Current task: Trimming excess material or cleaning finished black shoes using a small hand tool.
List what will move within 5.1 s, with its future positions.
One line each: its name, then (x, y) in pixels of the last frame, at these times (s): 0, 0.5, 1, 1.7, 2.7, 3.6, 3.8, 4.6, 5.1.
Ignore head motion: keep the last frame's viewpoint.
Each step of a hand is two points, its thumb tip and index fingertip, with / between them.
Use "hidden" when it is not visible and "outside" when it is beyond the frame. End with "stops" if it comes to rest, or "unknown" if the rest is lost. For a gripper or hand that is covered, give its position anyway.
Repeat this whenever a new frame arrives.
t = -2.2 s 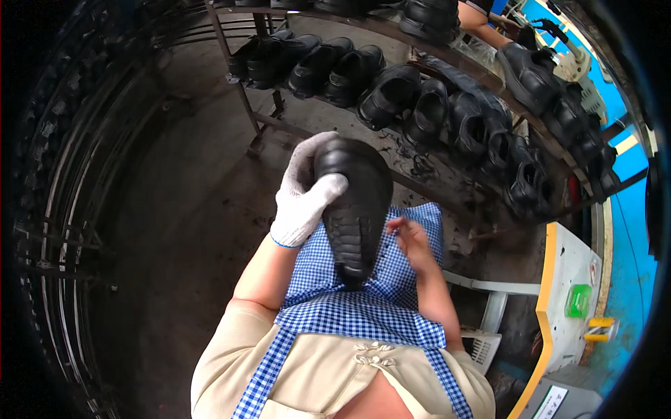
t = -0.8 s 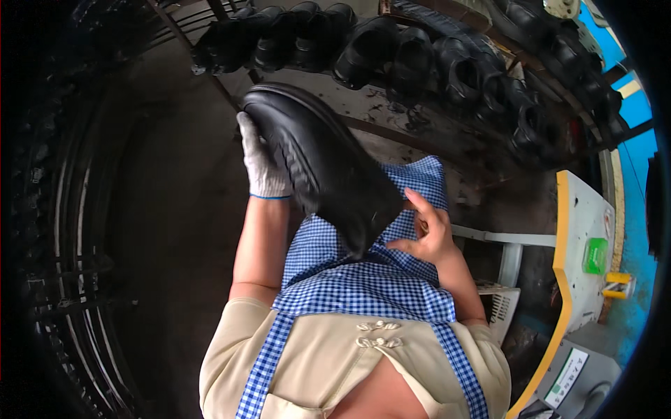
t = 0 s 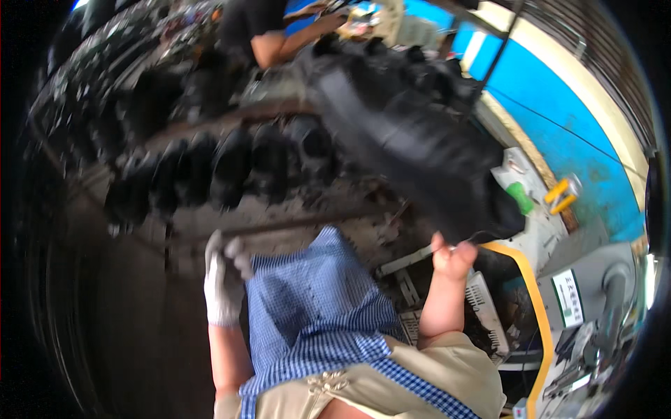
black leather shoe: (414, 147) (508, 4) (505, 4) hidden hidden hidden hidden hidden hidden
black leather shoe: hidden outside outside (269, 281) (243, 293) (235, 287) (240, 282) (213, 274) (210, 279)
small yellow-handled trimming knife: (453, 247) (522, 30) outside hidden (293, 286) (314, 282) (281, 273) (254, 267) (244, 272)
left hand: (212, 257)/(220, 234) (231, 279)/(233, 269) (237, 271)/(240, 265) (237, 273)/(254, 257) (278, 297)/(277, 281) (243, 289)/(243, 273) (242, 288)/(239, 271) (246, 276)/(228, 265) (242, 277)/(227, 267)
right hand: (459, 241)/(462, 203) (497, 11)/(508, 21) outside/(476, 8) (293, 298)/(273, 240) (296, 283)/(296, 275) (304, 294)/(304, 283) (287, 279)/(275, 262) (278, 285)/(258, 270) (266, 295)/(246, 274)

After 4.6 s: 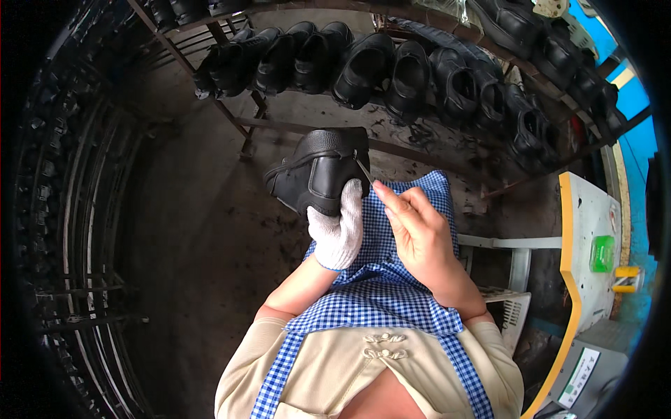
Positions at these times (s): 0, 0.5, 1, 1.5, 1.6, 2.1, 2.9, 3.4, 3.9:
black leather shoe: (320, 170) (312, 173) (307, 171) (331, 178) (340, 177) (327, 187) (336, 183) (350, 202) (349, 239)
small yellow-handled trimming knife: (371, 180) (358, 182) (345, 169) (401, 178) (401, 175) (373, 198) hidden hidden (395, 195)
left hand: (354, 186)/(339, 166) (347, 185)/(334, 169) (340, 180)/(330, 167) (351, 192)/(340, 171) (352, 195)/(345, 173) (374, 207)/(373, 185) (382, 239)/(392, 215) (293, 171)/(281, 136) (370, 230)/(359, 170)
right hand: (387, 211)/(377, 185) (369, 217)/(362, 185) (355, 202)/(348, 170) (372, 170)/(376, 143) (373, 172)/(380, 144) (390, 184)/(385, 169) (403, 207)/(388, 183) (421, 216)/(382, 204) (413, 210)/(398, 188)

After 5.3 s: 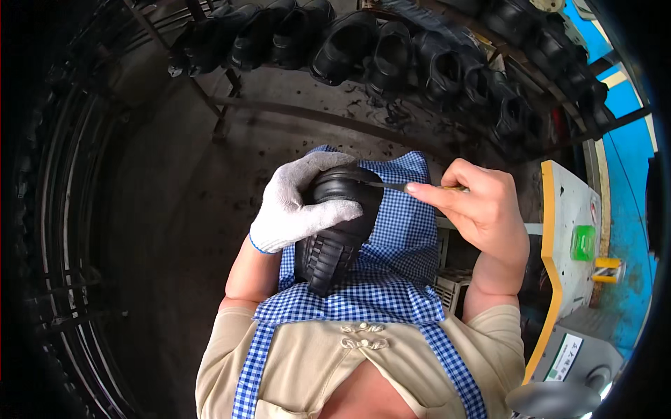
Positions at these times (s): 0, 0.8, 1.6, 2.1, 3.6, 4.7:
black leather shoe: (338, 225) (336, 224) (324, 181) (542, 108) hidden hidden
black leather shoe: hidden hidden hidden hidden (637, 116) (330, 218)
small yellow-handled trimming knife: (407, 188) (386, 179) hidden hidden hidden (368, 188)
left hand: (359, 214)/(350, 165) (357, 214)/(349, 166) (242, 129)/(263, 111) (277, 128)/(297, 118) (305, 185)/(321, 161) (357, 204)/(350, 154)
right hand: (432, 199)/(410, 186) (397, 190)/(375, 175) (381, 239)/(408, 183) (556, 235)/(575, 201) (629, 226)/(646, 207) (380, 179)/(365, 174)

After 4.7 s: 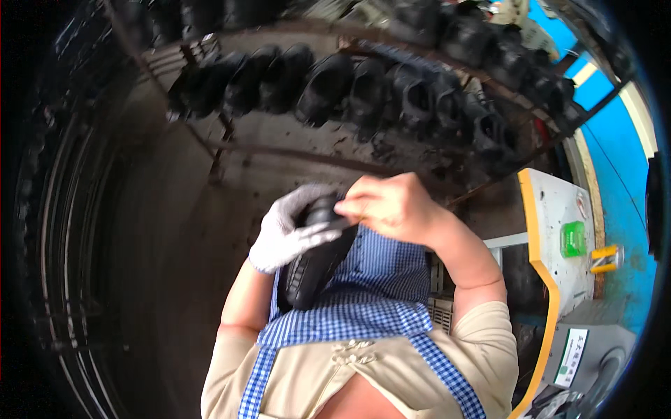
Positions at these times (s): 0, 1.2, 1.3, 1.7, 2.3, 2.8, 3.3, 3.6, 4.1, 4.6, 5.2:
black leather shoe: (318, 249) (333, 246) (331, 241) (304, 208) (309, 200) (315, 204) (313, 176) (302, 179) (305, 180) (284, 174) (274, 177)
small yellow-handled trimming knife: (348, 220) (378, 208) (381, 211) (366, 233) hidden hidden (356, 174) (335, 188) (339, 166) (318, 175) (308, 175)
left hand: (340, 236)/(332, 192) (357, 230)/(354, 198) (353, 228)/(347, 189) (237, 179)/(265, 169) (276, 205)/(266, 192) (295, 194)/(302, 194) (308, 180)/(311, 174) (314, 192)/(311, 183) (267, 176)/(294, 170) (296, 180)/(297, 181) (292, 183)/(290, 175)
right hand: (359, 212)/(344, 208) (382, 217)/(383, 208) (384, 219)/(387, 212) (346, 251)/(355, 206) (314, 216)/(329, 177) (317, 224)/(321, 176) (337, 183)/(341, 157) (341, 181)/(338, 170) (333, 179)/(331, 156) (332, 203)/(322, 175) (321, 204)/(311, 180)

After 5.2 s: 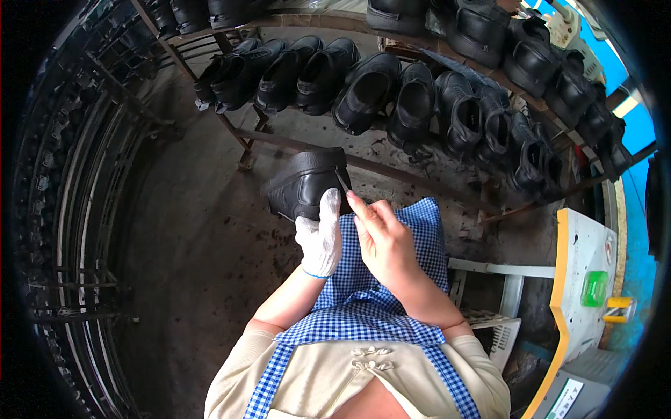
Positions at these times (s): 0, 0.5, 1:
black leather shoe: (308, 184) (330, 191) (332, 207)
small yellow-handled trimming knife: (346, 189) (386, 186) (397, 249)
left hand: (327, 194)/(326, 184) (333, 200)/(334, 190) (382, 282)/(382, 250)
right hand: (356, 222)/(349, 196) (367, 186)/(369, 160) (385, 253)/(379, 222)

